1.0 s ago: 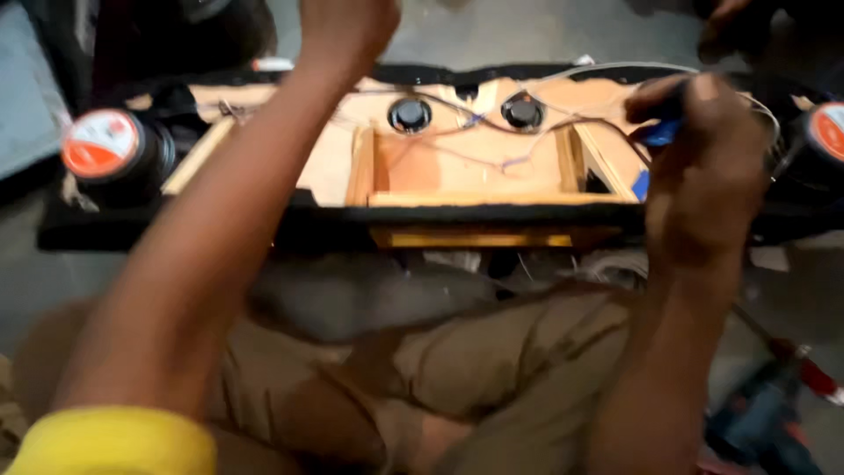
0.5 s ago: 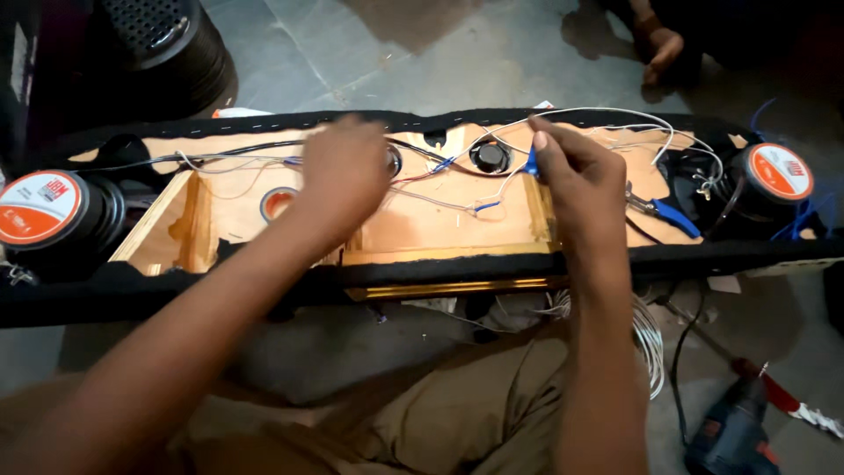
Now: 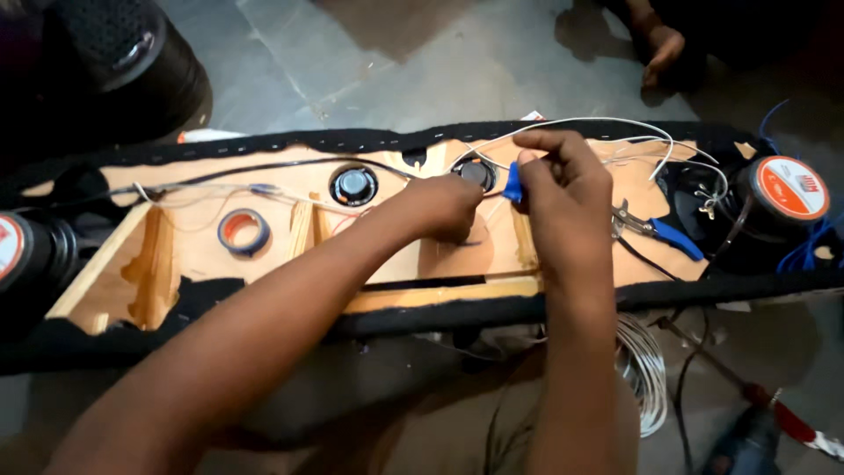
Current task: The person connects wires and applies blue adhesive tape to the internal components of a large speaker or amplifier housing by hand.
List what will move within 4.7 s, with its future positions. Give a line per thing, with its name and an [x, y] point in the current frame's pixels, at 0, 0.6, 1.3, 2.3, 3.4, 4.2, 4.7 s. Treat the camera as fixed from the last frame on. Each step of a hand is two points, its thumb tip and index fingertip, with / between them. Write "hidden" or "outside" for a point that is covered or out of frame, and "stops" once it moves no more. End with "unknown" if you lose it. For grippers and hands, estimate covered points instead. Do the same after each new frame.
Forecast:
strip of blue tape: [513, 183] [515, 184] hidden [449, 214] hidden hidden [468, 222]
thin white spliced wire: [485, 197] [501, 193] [435, 228] [427, 221] hidden [459, 211] [460, 216]
left hand: [452, 225]/[456, 217] [471, 212]/[484, 205] [448, 203]/[442, 199] [437, 223]/[432, 203] [465, 212]/[461, 187] [454, 225]/[459, 189] [454, 219]/[456, 200]
right hand: [524, 155]/[517, 142] [524, 153]/[515, 145] [490, 249]/[470, 230] [455, 199]/[444, 169] [462, 215]/[446, 159] [473, 220]/[465, 185] [475, 223]/[464, 189]

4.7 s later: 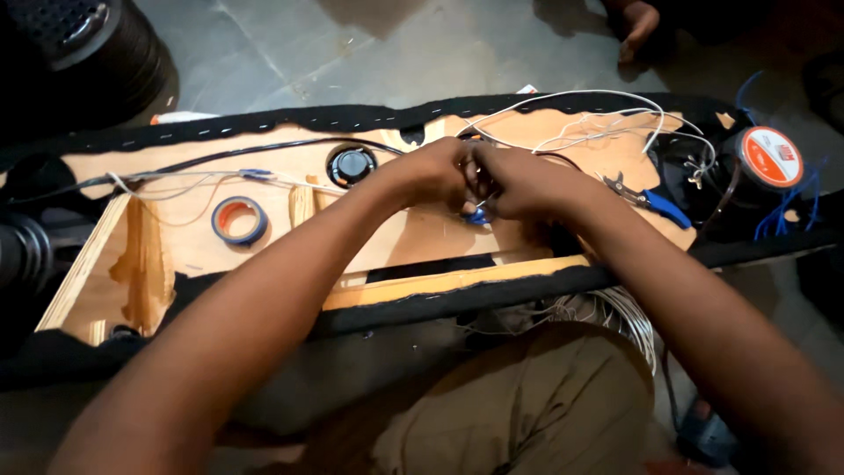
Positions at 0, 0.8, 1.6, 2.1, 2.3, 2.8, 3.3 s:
strip of blue tape: [479, 211] [462, 208] hidden hidden hidden [477, 211] [473, 212]
thin white spliced wire: [479, 206] [457, 209] [467, 193] [474, 182] [478, 203] stops
left hand: [462, 209]/[464, 189] [443, 199]/[439, 194] [481, 201]/[450, 195] [464, 203]/[460, 190] [462, 199]/[463, 193] [461, 227]/[465, 209] [462, 206]/[463, 198]
right hand: [488, 211]/[474, 177] [472, 215]/[463, 198] [471, 197]/[468, 182] [467, 191]/[474, 149] [474, 218]/[470, 157] [490, 207]/[480, 163] [491, 214]/[471, 171]

